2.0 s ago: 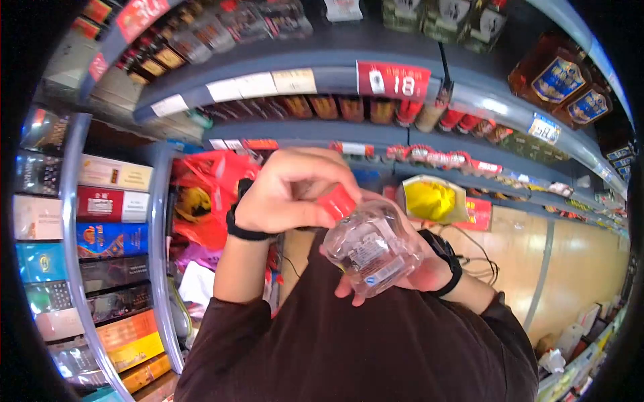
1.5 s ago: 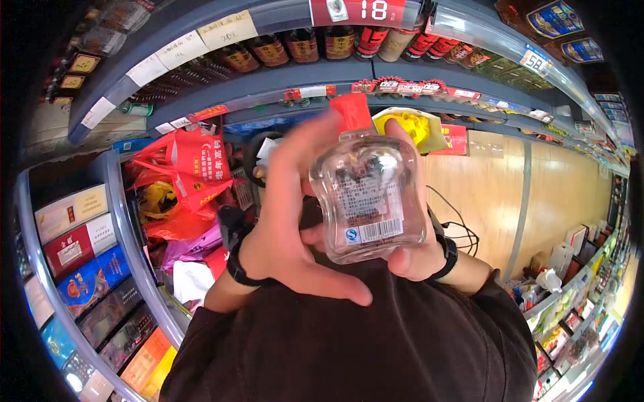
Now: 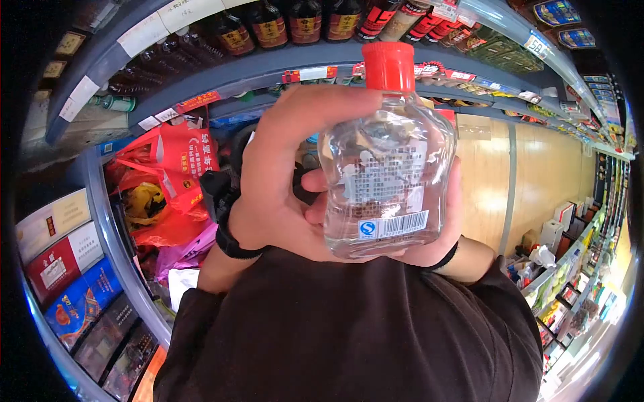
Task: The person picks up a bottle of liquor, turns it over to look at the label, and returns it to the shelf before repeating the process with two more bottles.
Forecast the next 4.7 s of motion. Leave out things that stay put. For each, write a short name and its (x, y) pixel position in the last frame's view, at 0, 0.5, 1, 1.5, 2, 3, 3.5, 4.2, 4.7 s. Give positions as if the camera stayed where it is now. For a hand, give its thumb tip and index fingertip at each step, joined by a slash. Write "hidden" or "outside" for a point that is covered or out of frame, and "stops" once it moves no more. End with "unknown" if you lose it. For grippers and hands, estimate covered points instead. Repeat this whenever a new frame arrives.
small clear liquor bottle with red cap: (386, 169) (375, 158) (374, 147) (378, 144) (374, 145) (398, 148) (396, 145) (385, 142) (377, 142)
left hand: (377, 219)/(356, 102) (373, 220)/(328, 86) (381, 226)/(337, 70) (380, 217)/(338, 68) (373, 214)/(333, 73) (389, 217)/(378, 83) (394, 212)/(374, 80) (389, 212)/(362, 73) (376, 209)/(355, 80)
right hand: (449, 142)/(358, 115) (474, 141)/(368, 84) (496, 172)/(396, 76) (490, 149)/(384, 73) (482, 141)/(375, 76) (489, 143)/(398, 82) (488, 138)/(394, 80) (479, 131)/(383, 78) unknown

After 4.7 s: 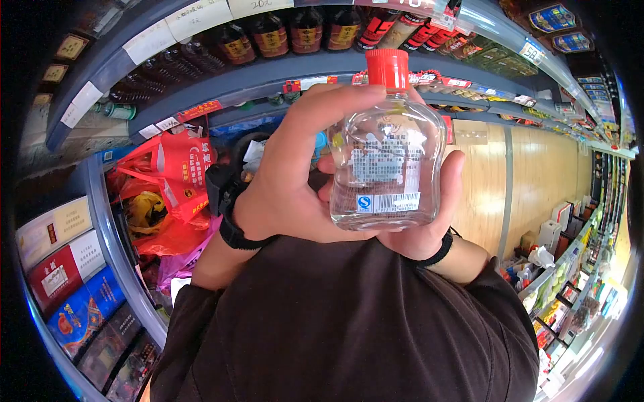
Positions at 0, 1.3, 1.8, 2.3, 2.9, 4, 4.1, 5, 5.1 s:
small clear liquor bottle with red cap: (386, 156) (381, 118) (316, 136) (312, 148) (322, 155) (324, 182) (323, 184) (322, 195) (321, 194)
left hand: (384, 217)/(367, 97) (337, 192)/(288, 57) (267, 161)/(301, 83) (255, 174)/(300, 102) (265, 167)/(316, 110) (266, 190)/(324, 125) (264, 193)/(325, 128) (262, 220)/(321, 135) (259, 221)/(319, 135)

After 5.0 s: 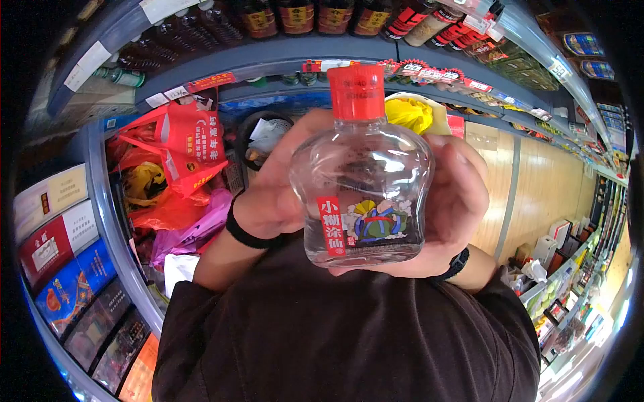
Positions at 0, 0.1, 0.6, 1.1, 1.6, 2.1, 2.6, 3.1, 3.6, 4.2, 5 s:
small clear liquor bottle with red cap: (362, 183) (361, 182) (363, 138) outside hidden hidden hidden hidden hidden hidden hidden
left hand: (289, 205)/(357, 116) (286, 205)/(355, 116) (339, 172)/(343, 95) (354, 19)/outside unknown
right hand: (332, 263)/(449, 151) (333, 263)/(448, 152) (343, 207)/(403, 139) (368, 152)/(439, 69) unknown

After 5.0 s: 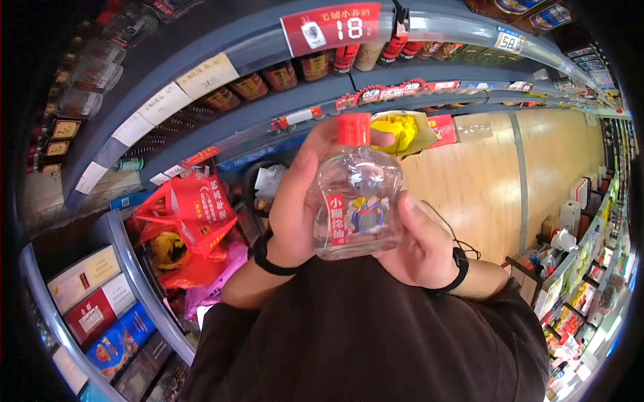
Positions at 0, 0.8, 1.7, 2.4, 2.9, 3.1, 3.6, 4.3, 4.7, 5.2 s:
small clear liquor bottle with red cap: (358, 197) (496, 152) (520, 152) (520, 198) (524, 221) (521, 229) (514, 231) (475, 156) (472, 153) (496, 145)
left hand: (288, 140)/(360, 121) (441, 98)/(477, 120) (488, 123)/(500, 127) (514, 244)/(527, 172) (522, 263)/(536, 191) (521, 275)/(532, 200) (517, 279)/(528, 210) (383, 105)/(457, 103) (396, 101)/(460, 99) (440, 107)/(449, 105)
right hand: (415, 191)/(352, 160) (520, 153)/(453, 131) (536, 158)/(464, 130) (516, 163)/(481, 162) (516, 168)/(481, 180) (509, 171)/(471, 183) (497, 171)/(466, 188) (500, 179)/(463, 166) (485, 176)/(462, 148) (522, 163)/(463, 120)

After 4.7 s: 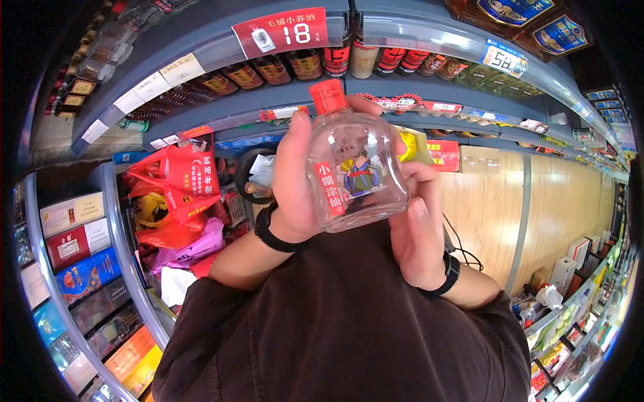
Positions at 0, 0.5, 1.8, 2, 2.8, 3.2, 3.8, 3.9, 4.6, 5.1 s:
small clear liquor bottle with red cap: (354, 166) (387, 166) (439, 175) (437, 174) (432, 175) (432, 178) (433, 181) (433, 182) stops
left hand: (281, 105)/(373, 105) (331, 112)/(383, 115) (246, 124)/(385, 99) (245, 125)/(390, 98) (253, 139)/(402, 104) (254, 148)/(395, 103) (258, 167)/(394, 103) (258, 169)/(398, 107) (265, 174)/(402, 120) (267, 174)/(403, 126)
right hand: (405, 201)/(390, 165) (450, 193)/(400, 134) (501, 204)/(437, 137) (501, 203)/(437, 138) (500, 203)/(448, 138) (500, 210)/(448, 141) (499, 222)/(449, 145) (499, 223)/(449, 146) (498, 226)/(445, 147) (497, 223)/(433, 151)

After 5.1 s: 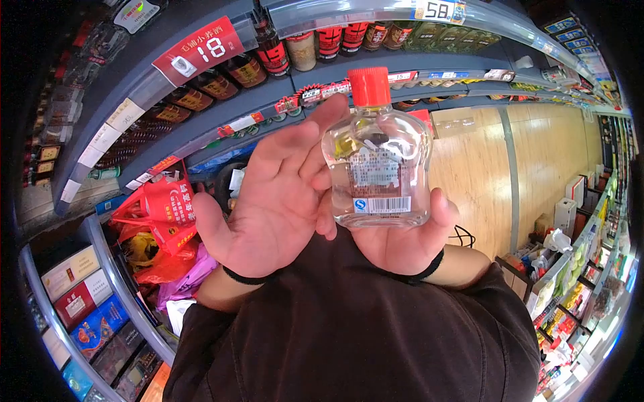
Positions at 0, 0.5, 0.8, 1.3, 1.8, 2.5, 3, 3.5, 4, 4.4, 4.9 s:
small clear liquor bottle with red cap: (378, 161) (348, 155) (281, 133) (120, 53) (108, 56) (100, 46) (103, 46) (102, 53) stops
small clear liquor bottle with red cap: hidden hidden hidden hidden hidden hidden hidden hidden (55, 99) (42, 135) (178, 225)
left hand: (179, 200)/(304, 109) (309, 188)/(298, 113) (278, 153)/(242, 93) (109, 61)/(96, 49) (101, 57)/(70, 60) unknown
right hand: (459, 187)/(367, 125) (321, 219)/(362, 107) (301, 218)/(328, 112) (327, 208)/(352, 125) (332, 205)/(362, 117) (330, 200)/(358, 116) (328, 197)/(348, 119) (334, 199)/(346, 122) (331, 207)/(321, 139) (305, 226)/(288, 169) (197, 258)/(187, 212)

